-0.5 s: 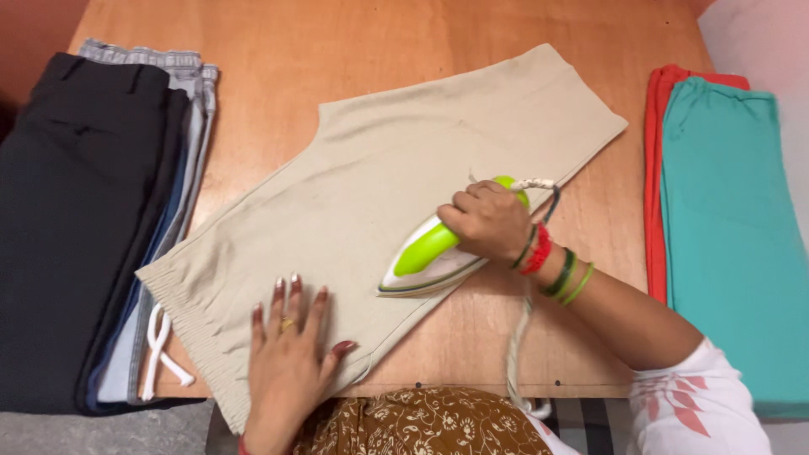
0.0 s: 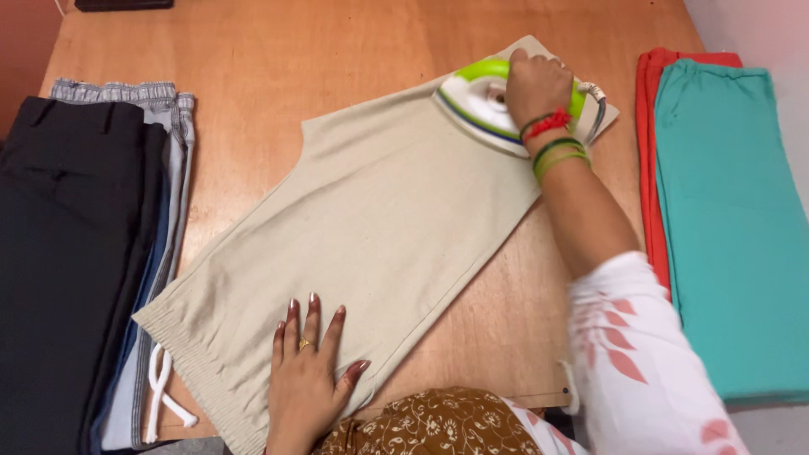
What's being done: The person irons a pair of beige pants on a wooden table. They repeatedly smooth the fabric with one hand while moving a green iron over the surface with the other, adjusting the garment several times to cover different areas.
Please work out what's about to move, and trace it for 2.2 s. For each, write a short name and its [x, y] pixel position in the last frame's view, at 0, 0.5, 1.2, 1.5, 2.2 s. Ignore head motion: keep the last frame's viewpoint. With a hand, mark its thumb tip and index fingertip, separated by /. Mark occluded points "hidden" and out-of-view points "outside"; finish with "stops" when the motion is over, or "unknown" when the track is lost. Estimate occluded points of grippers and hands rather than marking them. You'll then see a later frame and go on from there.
green and white iron: [503, 104] [507, 214] [557, 103] [515, 155] [344, 196]
left hand: [365, 358]/[337, 306] [361, 369]/[334, 316] [364, 368]/[341, 319] [363, 358]/[339, 313] [355, 393]/[329, 339]
right hand: [517, 70]/[523, 72] [519, 189]/[524, 178] [556, 84]/[583, 67] [533, 146]/[532, 123] [345, 181]/[352, 165]

